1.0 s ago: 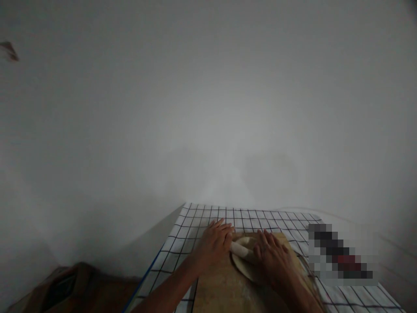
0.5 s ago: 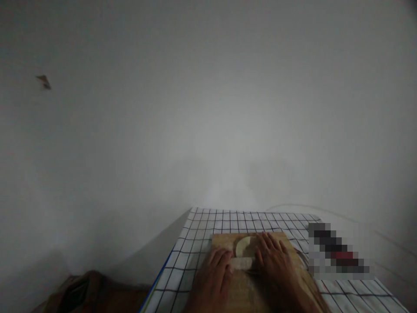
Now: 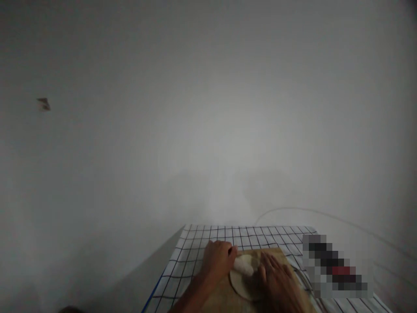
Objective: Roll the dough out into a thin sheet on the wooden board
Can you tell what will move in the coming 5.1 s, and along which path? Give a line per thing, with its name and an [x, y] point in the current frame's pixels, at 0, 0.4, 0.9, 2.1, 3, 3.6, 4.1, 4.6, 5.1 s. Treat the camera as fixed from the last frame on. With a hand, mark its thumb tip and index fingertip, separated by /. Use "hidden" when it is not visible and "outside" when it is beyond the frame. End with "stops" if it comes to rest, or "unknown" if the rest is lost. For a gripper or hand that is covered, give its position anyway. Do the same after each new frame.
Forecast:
wooden rolling pin: [244, 269] [246, 263] [242, 270] [244, 265] [239, 273] [245, 295] [239, 266] [238, 266] [234, 279]
left hand: [235, 246]/[232, 256] [235, 243]/[241, 242] [228, 256]/[234, 248] [231, 245]/[235, 242] [227, 270]/[230, 252] [231, 303]/[235, 292] [230, 239]/[231, 242] [228, 246]/[236, 240] [222, 283]/[228, 260]
right hand: [269, 277]/[258, 267] [264, 264]/[258, 259] [261, 268]/[256, 264] [261, 267]/[255, 264] [253, 259]/[248, 251] [262, 279]/[259, 264] [259, 263]/[254, 252] [251, 261]/[246, 256] [249, 279]/[243, 269]

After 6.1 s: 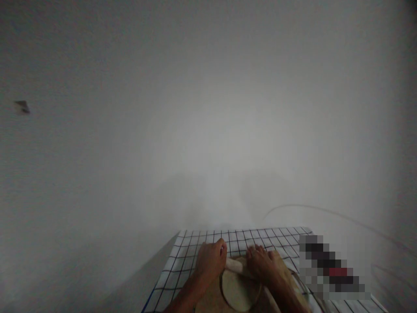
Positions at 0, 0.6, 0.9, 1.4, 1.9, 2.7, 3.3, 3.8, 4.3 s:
wooden rolling pin: [237, 267] [240, 271] [237, 274] [233, 286] [231, 311] [246, 287] [248, 307] [248, 283] [252, 288]
left hand: [223, 248]/[226, 252] [235, 251]/[236, 242] [227, 254]/[232, 239] [223, 275]/[224, 253] outside/[223, 296] [239, 268]/[235, 247] [236, 297]/[233, 267] [236, 257]/[234, 244] [240, 270]/[237, 249]
right hand: [253, 259]/[248, 256] [254, 258]/[249, 251] [250, 256]/[248, 246] [247, 275]/[243, 262] [247, 312]/[244, 285] [258, 273]/[250, 257] [268, 299]/[256, 278] [258, 261]/[251, 258] [264, 272]/[254, 263]

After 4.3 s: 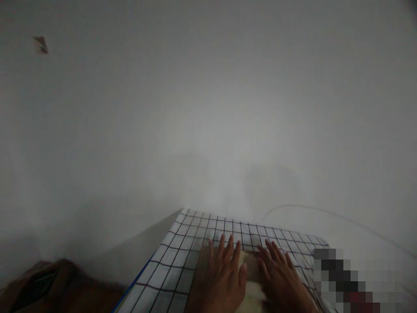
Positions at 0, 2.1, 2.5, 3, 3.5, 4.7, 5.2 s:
wooden rolling pin: [253, 290] [282, 238] [284, 235] [273, 246] [254, 284] [261, 299] [257, 276]
flat round of dough: [250, 291] hidden outside [256, 296] [269, 292] stops
right hand: [268, 275]/[256, 262] [295, 257]/[292, 264] [303, 254]/[298, 268] [296, 260]/[292, 276] [270, 265]/[276, 280] [280, 280]/[272, 264] [262, 252]/[255, 239]

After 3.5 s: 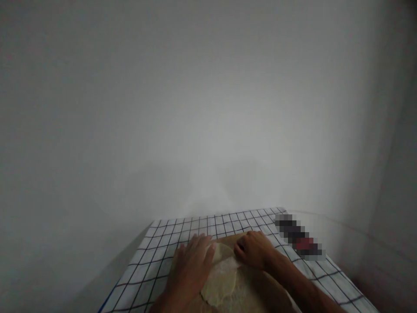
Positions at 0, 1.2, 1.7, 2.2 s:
wooden rolling pin: [225, 265] [230, 275] [229, 258] [232, 267]
left hand: [211, 248]/[213, 239] [215, 275]/[222, 252] unknown
right hand: [236, 244]/[244, 255] [244, 253]/[238, 243] [230, 236]/[225, 228] [241, 247]/[237, 238]

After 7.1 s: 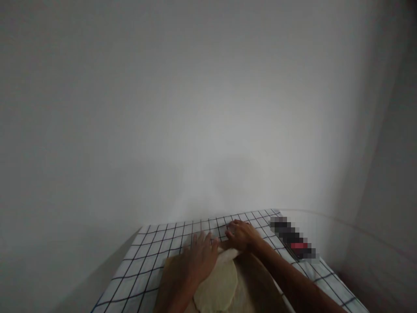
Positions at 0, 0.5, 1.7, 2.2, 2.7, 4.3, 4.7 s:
wooden rolling pin: [225, 256] [219, 254] [228, 264] [219, 254] [229, 262] [227, 259] [232, 274]
left hand: [210, 249]/[216, 241] [207, 241]/[206, 236] [215, 273]/[215, 254] [203, 257]/[205, 245] [217, 265]/[216, 246] [213, 256]/[213, 240] [219, 279]/[223, 258]
right hand: [227, 230]/[226, 229] [219, 228]/[220, 224] [235, 240]/[227, 233] [219, 234]/[213, 227] [236, 244]/[229, 238] [234, 241]/[229, 238] [245, 267]/[240, 260]

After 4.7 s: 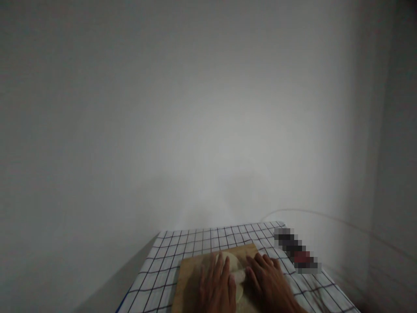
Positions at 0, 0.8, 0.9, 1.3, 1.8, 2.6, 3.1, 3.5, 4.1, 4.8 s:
wooden rolling pin: [238, 276] [229, 259] [232, 261] [235, 268] [235, 274] [233, 257] [235, 275] [237, 308] [237, 240] [253, 233]
flat round of dough: [230, 275] [230, 275] [230, 275] [230, 275] [230, 275] [230, 275] [230, 275] [230, 275] [225, 278] [221, 286]
right hand: [250, 270]/[246, 265] [230, 237]/[228, 237] [235, 239]/[232, 239] [245, 255]/[240, 251] [247, 267]/[241, 256] [241, 239]/[242, 243] [248, 273]/[242, 259] [254, 295]/[246, 283] [252, 229]/[246, 243] [268, 226]/[260, 236]

